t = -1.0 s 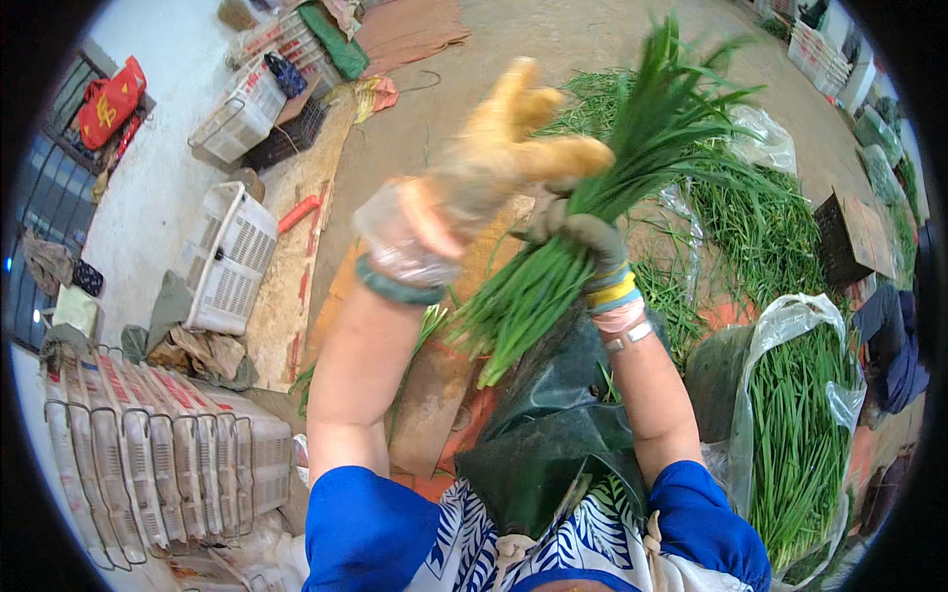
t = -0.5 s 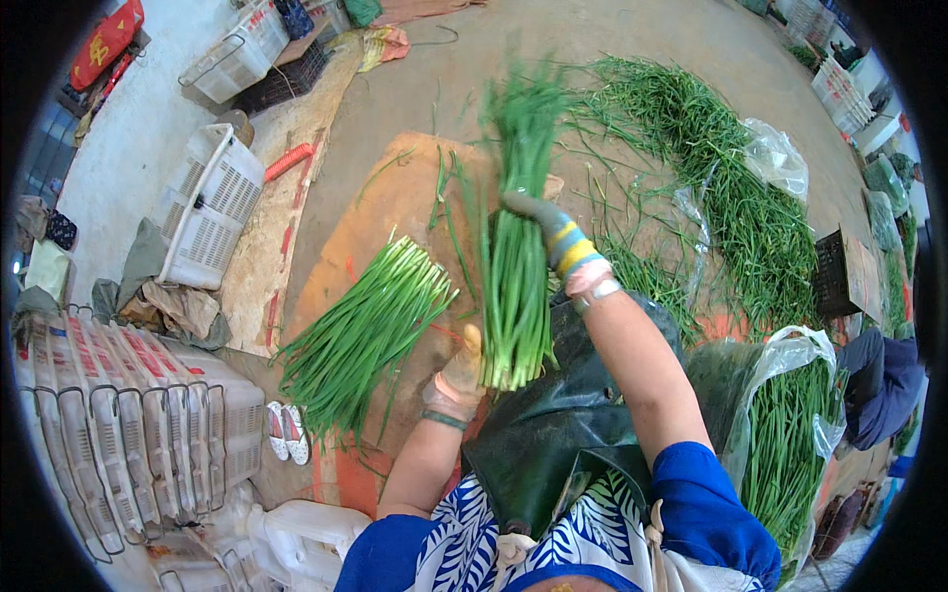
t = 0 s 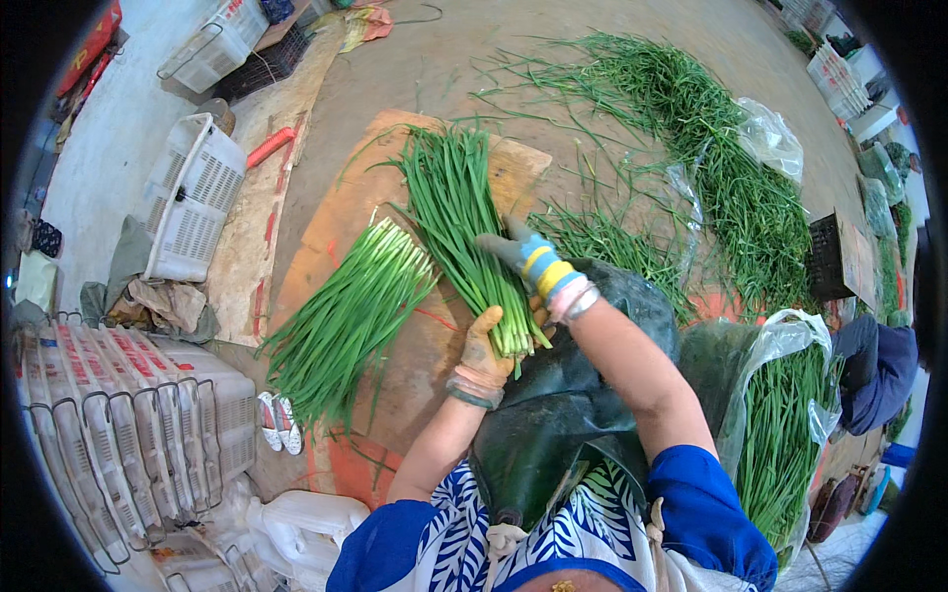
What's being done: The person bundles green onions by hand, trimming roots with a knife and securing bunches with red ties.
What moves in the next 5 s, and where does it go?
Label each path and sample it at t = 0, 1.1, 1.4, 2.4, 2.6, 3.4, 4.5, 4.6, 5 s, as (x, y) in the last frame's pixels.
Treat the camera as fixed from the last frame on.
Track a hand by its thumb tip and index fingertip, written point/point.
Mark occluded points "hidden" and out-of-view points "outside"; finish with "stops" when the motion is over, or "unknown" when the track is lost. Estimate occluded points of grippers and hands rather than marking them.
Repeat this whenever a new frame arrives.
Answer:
bunch of green onions: (462, 229) (480, 228) (482, 230) (560, 173) (309, 175) (366, 330) hidden hidden hidden
left hand: (495, 308)/(523, 292) (503, 292)/(539, 261) (499, 293)/(540, 265) (576, 319)/(561, 274) (495, 295)/(467, 255) (373, 309)/(334, 253) (728, 357)/(749, 300) (739, 406)/(773, 367) (688, 527)/(705, 529)
right hand: (484, 243)/(502, 218) (550, 371)/(574, 304) (550, 356)/(534, 340) (522, 298)/(526, 249) (400, 281)/(378, 206) (373, 260)/(357, 239) (710, 545)/(752, 539) (715, 546)/(756, 536) (720, 542)/(751, 528)

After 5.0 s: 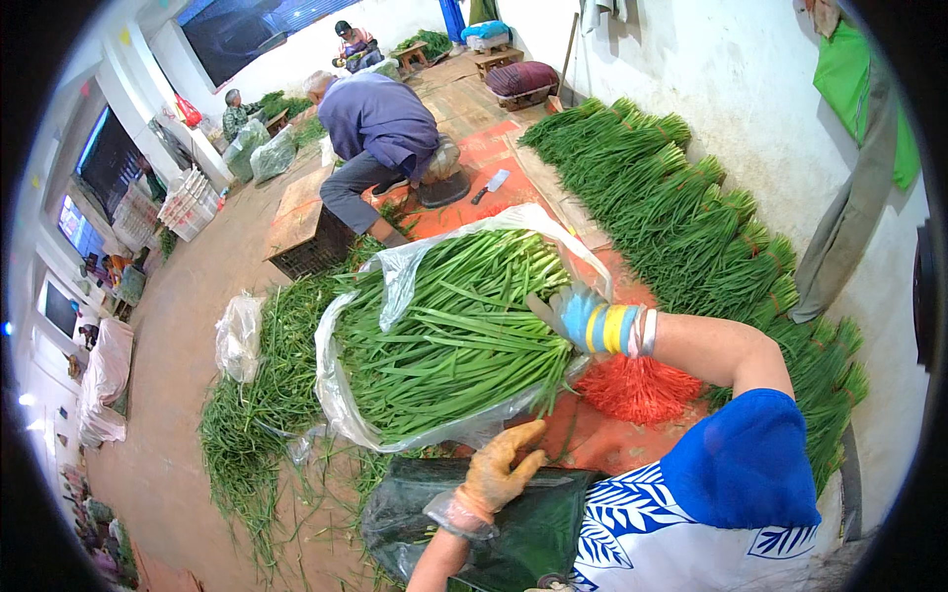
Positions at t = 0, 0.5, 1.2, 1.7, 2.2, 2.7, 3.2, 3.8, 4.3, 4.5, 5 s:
bunch of green onions: (467, 343) (458, 339) (442, 375) (433, 376) (439, 397) (395, 393) (292, 422) (217, 588) outside outside outside
left hand: (542, 454)/(540, 425) (543, 395)/(562, 377) (494, 392)/(512, 368) (486, 399)/(517, 379) (505, 410)/(523, 393) (430, 446)/(472, 397) (392, 482)/(382, 453) outside outside outside unknown
right hand: (573, 327)/(540, 297) (532, 327)/(522, 294) (518, 412)/(504, 373) (509, 426)/(504, 379) (519, 462)/(513, 393) (504, 343)/(494, 321) (387, 469)/(355, 436) outside outside outside outside/(284, 584)

